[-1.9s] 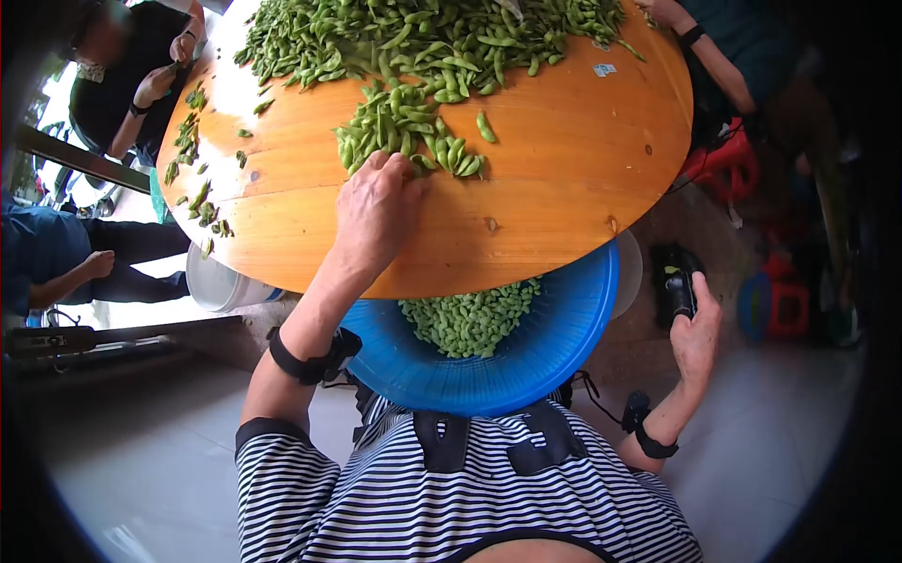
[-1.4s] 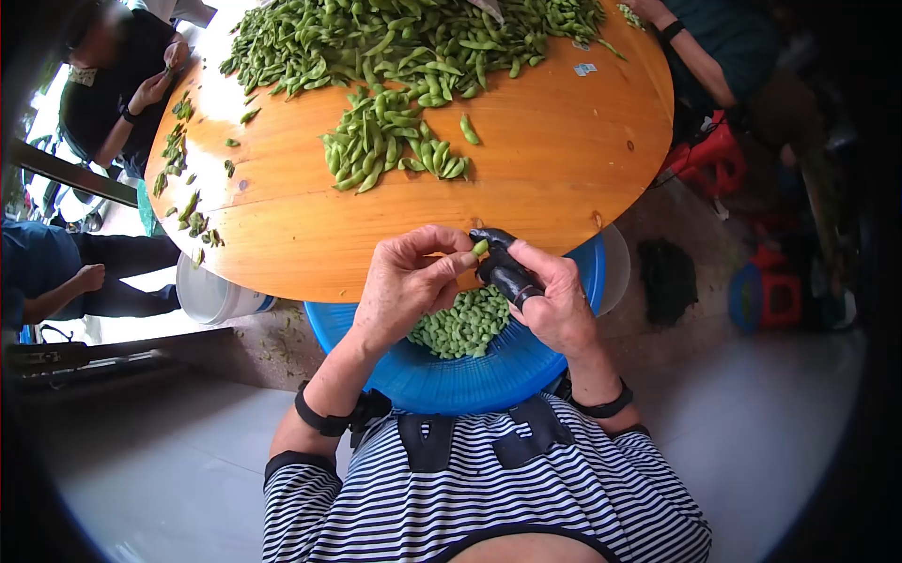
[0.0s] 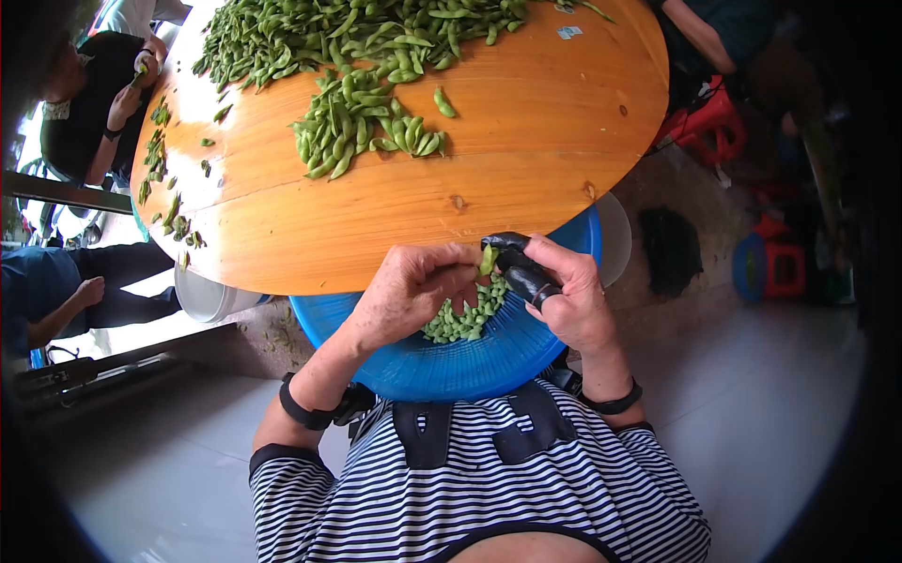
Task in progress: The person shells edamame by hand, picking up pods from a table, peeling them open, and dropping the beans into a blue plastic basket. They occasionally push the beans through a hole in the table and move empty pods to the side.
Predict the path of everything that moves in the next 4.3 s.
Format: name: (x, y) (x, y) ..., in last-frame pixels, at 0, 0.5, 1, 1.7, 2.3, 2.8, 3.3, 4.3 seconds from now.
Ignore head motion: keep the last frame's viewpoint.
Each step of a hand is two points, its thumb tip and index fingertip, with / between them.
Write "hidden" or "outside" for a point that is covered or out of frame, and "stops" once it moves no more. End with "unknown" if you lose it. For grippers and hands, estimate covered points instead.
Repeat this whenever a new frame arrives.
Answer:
small green edamame pod: hidden hidden (443, 210) (654, 214) hidden hidden hidden hidden
cluster of edamame pods on a stem: hidden hidden hidden hidden (444, 190) (478, 214) (486, 212) (500, 235)
left hand: (474, 277)/(487, 272) (372, 147)/(378, 135) (436, 216)/(434, 221) (427, 148)/(432, 132) (438, 191)/(435, 184) (468, 227)/(462, 224) (469, 227)/(464, 219) (468, 235)/(480, 225)
right hand: (539, 295)/(513, 267) (678, 277)/(676, 243) (542, 266)/(509, 230) (666, 259)/(671, 230) (537, 258)/(500, 219) (523, 248)/(497, 244) (533, 246)/(507, 235) (549, 269)/(521, 226)

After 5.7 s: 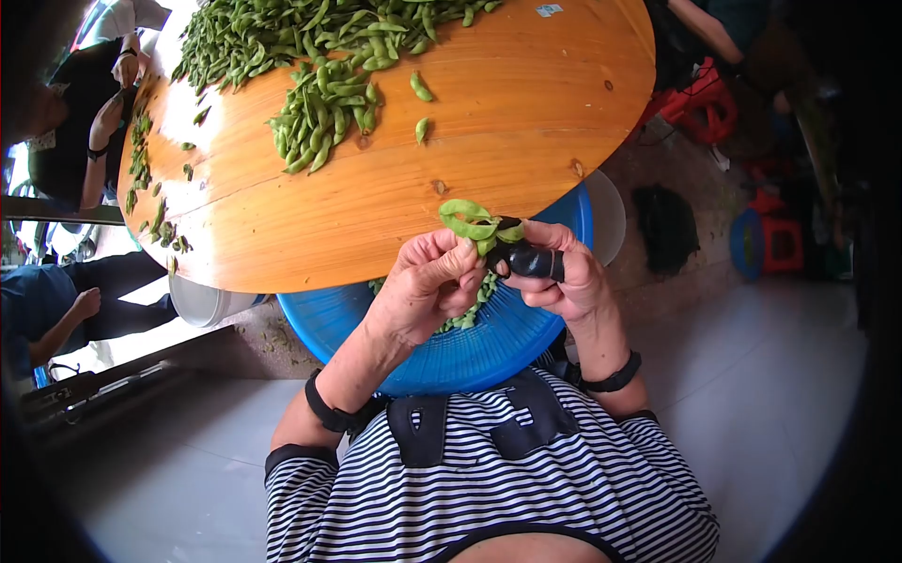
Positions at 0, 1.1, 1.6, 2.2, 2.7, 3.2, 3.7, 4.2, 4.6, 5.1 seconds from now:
cluster of edamame pods on a stem: (478, 225) (493, 248) (477, 212) (478, 209) (480, 224) (464, 215) (470, 208) (466, 204) (471, 194) (472, 209)
left hand: (465, 242)/(472, 264) (471, 271)/(468, 240) (468, 231)/(467, 232) (463, 242)/(463, 234) (478, 258)/(477, 260) (469, 232)/(467, 233) (468, 231)/(482, 240) (461, 232)/(475, 227) (463, 241)/(464, 253) (456, 242)/(468, 259)
right hand: (538, 255)/(498, 231) (560, 281)/(521, 253) (551, 290)/(512, 260) (539, 272)/(496, 250) (542, 271)/(500, 254) (535, 263)/(496, 254) (526, 274)/(497, 232) (528, 255)/(493, 227) (521, 246)/(485, 205) (529, 257)/(491, 217)

